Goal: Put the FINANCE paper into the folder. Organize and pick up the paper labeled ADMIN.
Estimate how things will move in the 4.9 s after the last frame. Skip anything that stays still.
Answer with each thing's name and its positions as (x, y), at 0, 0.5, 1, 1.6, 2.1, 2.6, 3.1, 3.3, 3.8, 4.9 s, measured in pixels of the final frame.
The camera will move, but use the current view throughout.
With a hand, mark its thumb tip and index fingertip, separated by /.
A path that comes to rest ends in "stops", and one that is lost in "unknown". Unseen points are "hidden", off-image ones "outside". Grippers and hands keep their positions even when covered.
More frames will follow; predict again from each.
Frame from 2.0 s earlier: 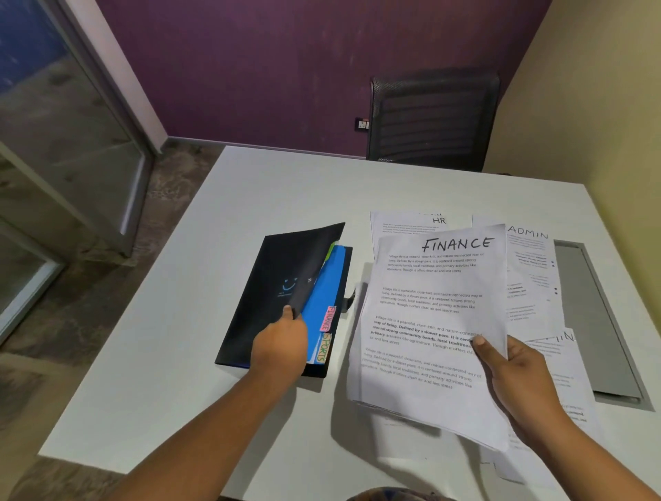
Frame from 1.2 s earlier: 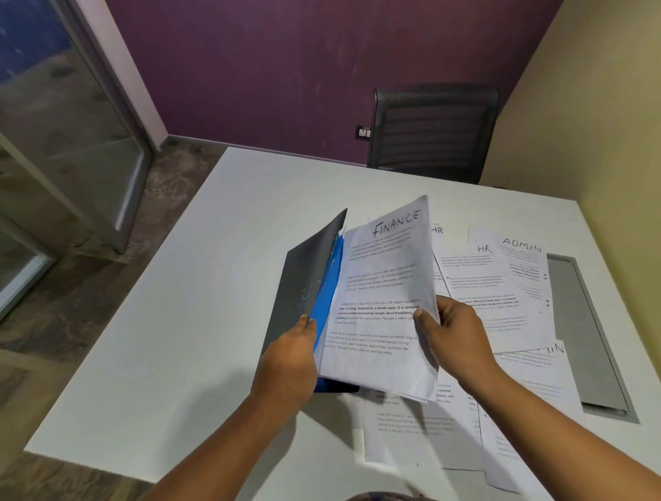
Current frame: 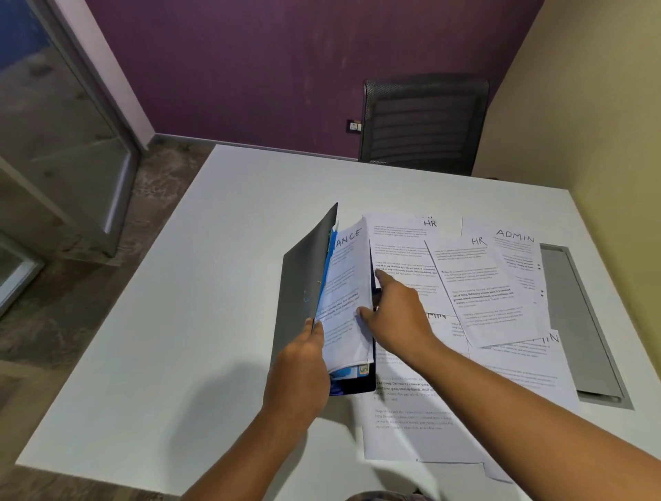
black expanding folder with smiley: (307, 297) (314, 297) (315, 307) (291, 313) (280, 306) stops
paper labeled ADMIN: (415, 390) (415, 390) (415, 390) (415, 390) (415, 390) (415, 390) (635, 409) (620, 405) (660, 414) (640, 408)
left hand: (326, 352)/(315, 308) (338, 352)/(325, 305) (340, 340)/(328, 306) (339, 372)/(327, 344) (317, 370)/(313, 341) (338, 410)/(335, 352) (392, 416)/(379, 408) (398, 406)/(365, 396) (385, 391)/(375, 397) (369, 394)/(371, 413)
right hand: (360, 307)/(367, 276) (352, 323)/(350, 306) (425, 339)/(424, 347) (485, 443)/(484, 453) (495, 449)/(494, 456) (534, 444)/(524, 425) (545, 450)/(544, 404) (546, 446)/(537, 403) (555, 451)/(534, 411) (570, 444)/(588, 446)

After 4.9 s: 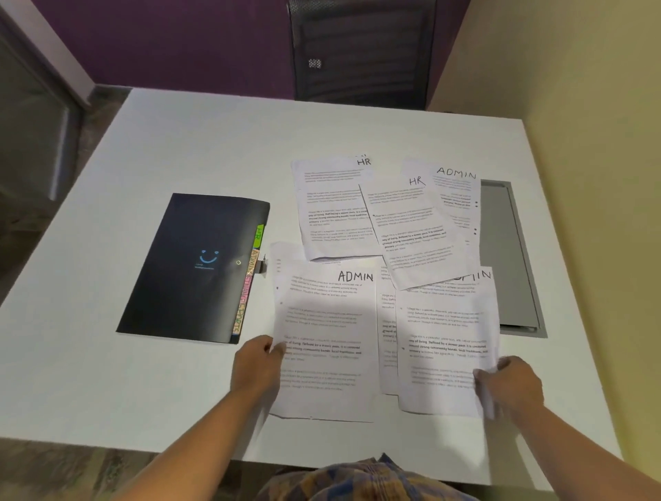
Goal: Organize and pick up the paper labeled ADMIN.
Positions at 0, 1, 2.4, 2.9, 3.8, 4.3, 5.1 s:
paper labeled ADMIN: (328, 339) (348, 308) (396, 310) (405, 343) (374, 229) (363, 233) (370, 252)
paper labeled ADMIN: (447, 339) (471, 341) (490, 302) hidden hidden hidden hidden
paper labeled ADMIN: (454, 210) (454, 210) (454, 210) (454, 210) (449, 215) (450, 216) (494, 205)
left hand: (279, 342)/(276, 359) (302, 308)/(318, 311) (340, 302)/(351, 288) (345, 302)/(357, 292) (332, 245)/(340, 243) (326, 248)/(332, 244) (325, 268)/(335, 266)
right hand: (478, 374)/(495, 374) (528, 372)/(516, 365) (431, 318)/(457, 359) (444, 306)/(434, 301) (478, 234)/(478, 243) (468, 240)/(472, 244) (546, 225)/(539, 226)

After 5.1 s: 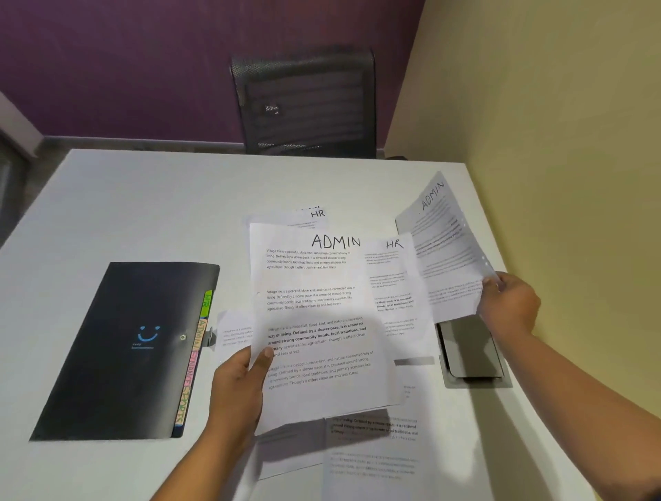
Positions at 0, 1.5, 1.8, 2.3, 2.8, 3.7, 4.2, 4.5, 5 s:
paper labeled ADMIN: (320, 322) (359, 236) (385, 267) hidden hidden hidden hidden hidden hidden
paper labeled ADMIN: hidden (360, 222) (392, 243) hidden hidden hidden hidden hidden hidden
paper labeled ADMIN: (446, 253) (370, 371) (381, 381) (373, 397) (366, 362) (358, 300) (363, 312) (363, 320) (359, 334)
paper labeled ADMIN: hidden hidden hidden hidden hidden hidden (262, 242) (261, 231) (228, 229)
paper labeled HR: (289, 218) (289, 218) (289, 218) (289, 218) (289, 218) (285, 246) (291, 239) (290, 241) (273, 256)
left hand: (270, 349)/(281, 345) (313, 396)/(321, 379) (311, 396)/(327, 389) (314, 384)/(322, 372) (291, 358)/(305, 351) (283, 284)/(247, 279) (264, 268)/(263, 274) (258, 254)/(245, 270) (180, 240)/(195, 236)
right hand: (494, 277)/(488, 277) (418, 426)/(408, 403) (405, 402)/(410, 383) (406, 401)/(404, 380) (410, 379)/(401, 377) (400, 314)/(395, 311) (403, 332)/(400, 329) (406, 335)/(406, 332) (408, 346)/(404, 341)

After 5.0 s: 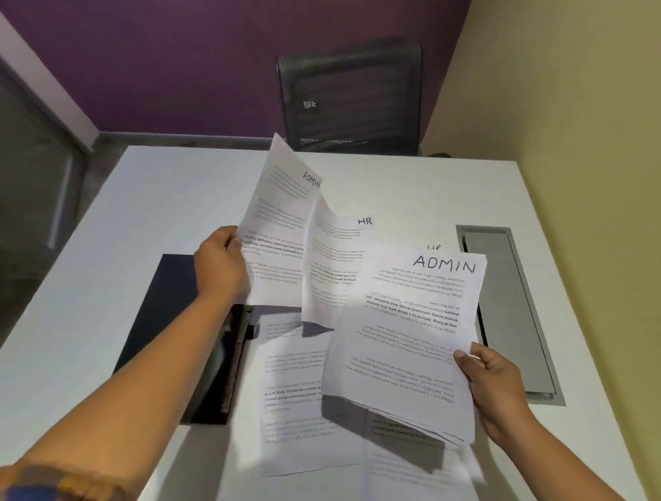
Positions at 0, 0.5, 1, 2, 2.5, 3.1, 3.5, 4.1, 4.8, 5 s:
black expanding folder with smiley: (176, 325) (176, 325) (176, 325) (176, 325) (176, 325) (176, 325) (176, 325) (176, 325) (187, 330) (189, 331)
paper labeled ADMIN: (405, 339) (464, 323) (440, 315) (390, 298) hidden hidden hidden hidden hidden hidden
paper labeled ADMIN: (277, 227) (370, 331) (384, 391) (385, 391) (397, 394) (405, 392) (394, 384) (342, 361) (322, 397) (330, 400)
left hand: (233, 237)/(246, 233) (289, 330)/(303, 331) (331, 375)/(335, 357) (337, 408)/(338, 381) (342, 403)/(347, 380) (351, 387)/(352, 379) (355, 392)/(344, 371) (297, 386)/(295, 372) (232, 401)/(194, 360) (232, 394)/(201, 358)
right hand: (455, 355)/(450, 349) (450, 372)/(449, 366) (438, 394)/(431, 375) (450, 386)/(442, 373) (441, 402)/(442, 375) (442, 398)/(444, 375) (420, 397)/(425, 382) (390, 379)/(389, 396) (364, 411)/(356, 414) (371, 416)/(363, 418)

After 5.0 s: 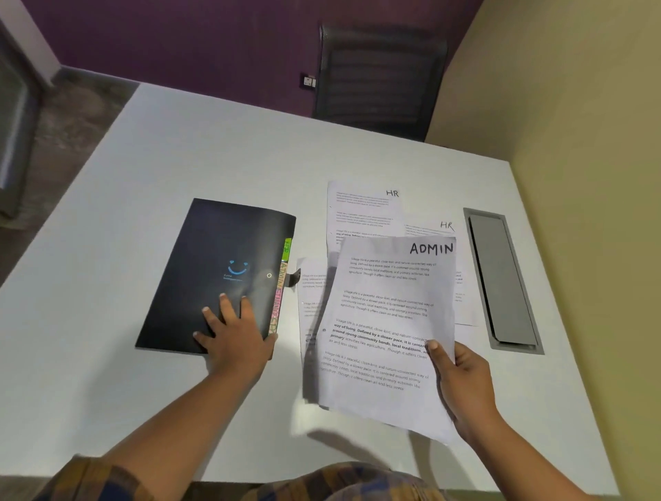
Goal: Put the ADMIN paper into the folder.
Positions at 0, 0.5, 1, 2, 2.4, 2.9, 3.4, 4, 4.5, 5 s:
black expanding folder with smiley: (220, 277) (220, 277) (205, 269) (243, 266) (256, 275) (261, 280) (254, 276) (252, 283) (246, 276) (244, 279)
paper labeled ADMIN: (390, 331) (385, 332) (391, 325) (395, 294) (381, 273) (351, 264) (344, 263) (331, 266) (319, 271) (310, 266)
left hand: (276, 334)/(244, 299) (277, 325)/(239, 290) (241, 327)/(238, 293) (230, 282)/(215, 255) (236, 308)/(248, 253) (260, 319)/(255, 275) (275, 317)/(255, 274) (255, 316)/(261, 273) (258, 326)/(258, 273) (256, 326)/(256, 271)
right hand: (430, 341)/(422, 343) (426, 342)/(417, 345) (433, 331)/(425, 331) (440, 299)/(428, 297) (428, 279)/(415, 275) (396, 266)/(395, 287) (388, 269)/(396, 291) (385, 265)/(396, 294) (367, 265)/(376, 290) (351, 257)/(355, 279)

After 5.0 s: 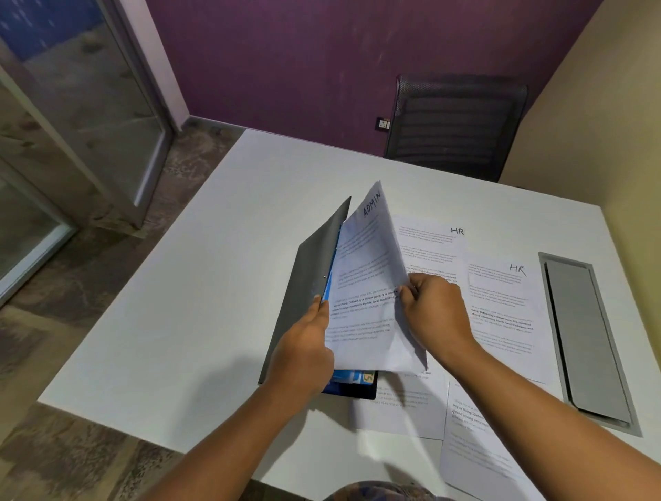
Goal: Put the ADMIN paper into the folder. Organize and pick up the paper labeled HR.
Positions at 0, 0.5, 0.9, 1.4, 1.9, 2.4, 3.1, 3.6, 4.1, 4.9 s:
black expanding folder with smiley: (308, 294) (319, 299) (325, 298) (293, 310) (289, 310) (286, 305) stops
paper labeled ADMIN: (367, 289) (354, 297) (359, 291) hidden hidden hidden hidden hidden hidden hidden
paper labeled HR: (501, 315) (501, 315) (501, 315) (501, 315) (501, 315) (501, 315) (501, 315) (501, 315) (499, 312) (521, 299)
left hand: (313, 337)/(319, 289) (329, 335)/(330, 291) (349, 330)/(340, 288) (338, 342)/(337, 300) (337, 365)/(335, 334) (316, 374)/(337, 349) (402, 384)/(375, 363) (410, 325)/(394, 313) (417, 275)/(389, 271) (401, 244)/(402, 255)
right hand: (406, 285)/(409, 307) (360, 328)/(361, 300) (361, 336)/(359, 314) (466, 406)/(467, 390) (486, 448)/(488, 440) (507, 445)/(516, 445) (550, 441)/(552, 425) (553, 372)/(550, 363) (535, 334)/(549, 339) (567, 316)/(565, 318)

